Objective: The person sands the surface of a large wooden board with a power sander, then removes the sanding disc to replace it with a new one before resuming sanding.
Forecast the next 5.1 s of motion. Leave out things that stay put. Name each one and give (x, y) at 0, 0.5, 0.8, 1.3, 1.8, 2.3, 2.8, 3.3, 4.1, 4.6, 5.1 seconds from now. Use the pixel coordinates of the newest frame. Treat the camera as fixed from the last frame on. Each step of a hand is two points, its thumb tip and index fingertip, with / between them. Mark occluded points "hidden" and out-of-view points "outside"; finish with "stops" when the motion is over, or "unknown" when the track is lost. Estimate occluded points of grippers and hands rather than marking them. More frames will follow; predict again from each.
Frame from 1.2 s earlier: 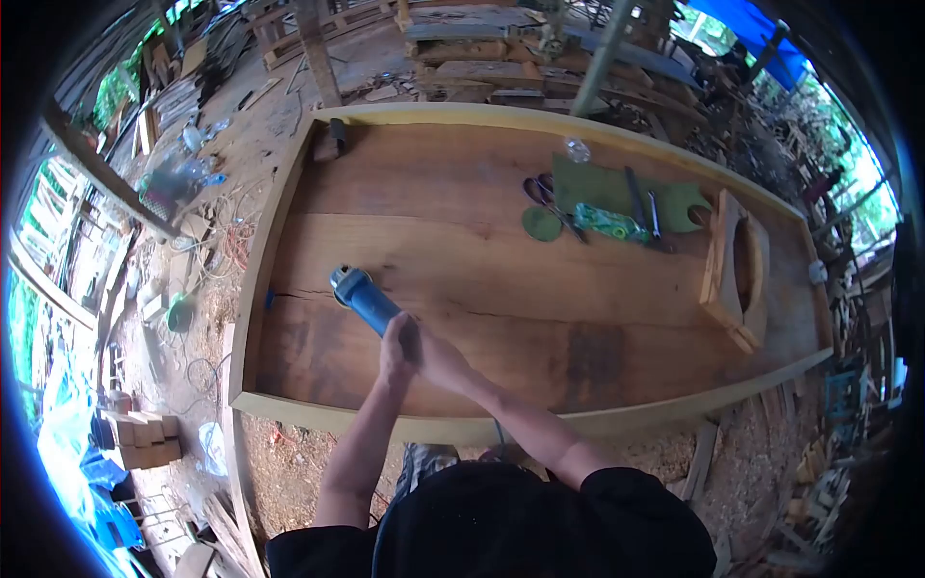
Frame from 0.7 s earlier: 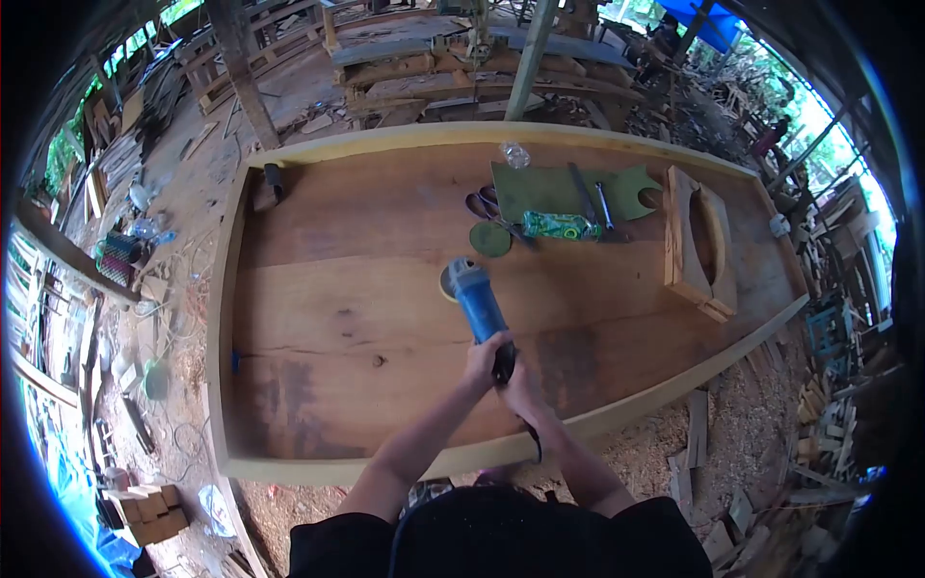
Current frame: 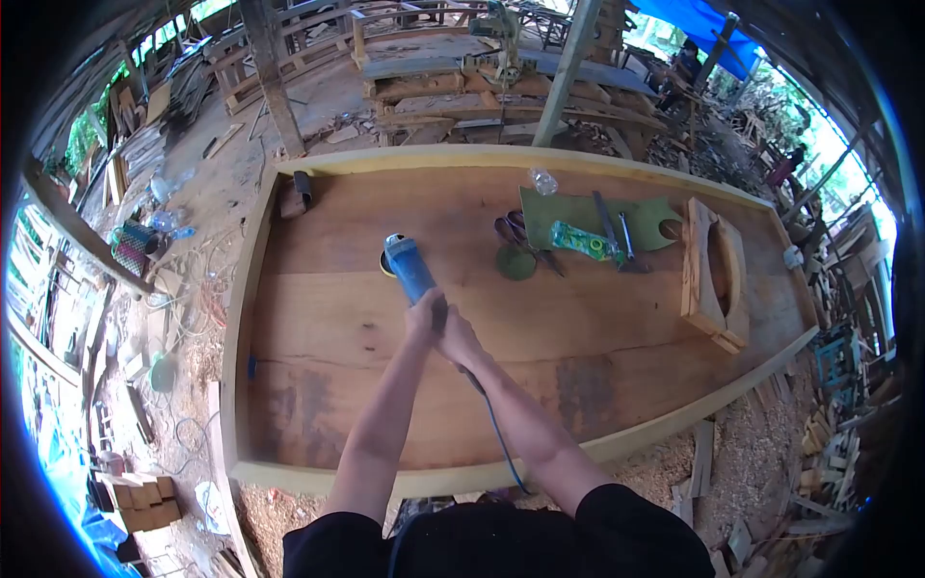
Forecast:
blue corded power sander: (413, 276) (458, 362) (390, 261) (408, 317) (400, 315) (391, 296) (480, 346) (429, 280) (379, 280) (417, 359) (406, 333)
left hand: (438, 289)/(434, 293) (486, 377)/(479, 381) (413, 274)/(413, 282) (434, 330)/(434, 335) (426, 331)/(423, 333) (414, 308)/(414, 316) (508, 363)/(498, 367) (453, 293)/(447, 299) (404, 293)/(407, 304) (443, 369)/(441, 370) (424, 337)/(425, 340)
right hand: (432, 335)/(447, 318) (484, 432)/(496, 403) (412, 319)/(423, 296) (433, 383)/(444, 363) (425, 380)/(435, 355) (413, 358)/(423, 341) (493, 415)/(509, 395) (440, 346)/(453, 330) (405, 338)/(407, 323) (450, 416)/(453, 393) (432, 383)/(434, 362)

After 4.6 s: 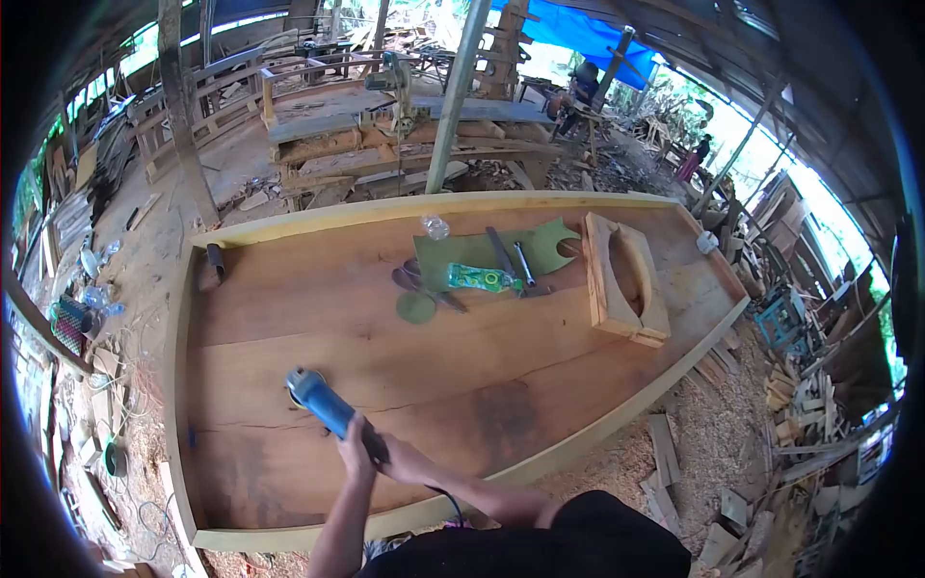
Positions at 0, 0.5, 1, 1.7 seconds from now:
blue corded power sander: (334, 412) (320, 389) (303, 388) (250, 355)
left hand: (358, 418)/(357, 419) (336, 390)/(338, 393) (331, 396)/(331, 398) (269, 356)/(275, 363)
right hand: (375, 461)/(374, 439) (350, 432)/(349, 412) (348, 439)/(348, 424) (289, 398)/(288, 392)

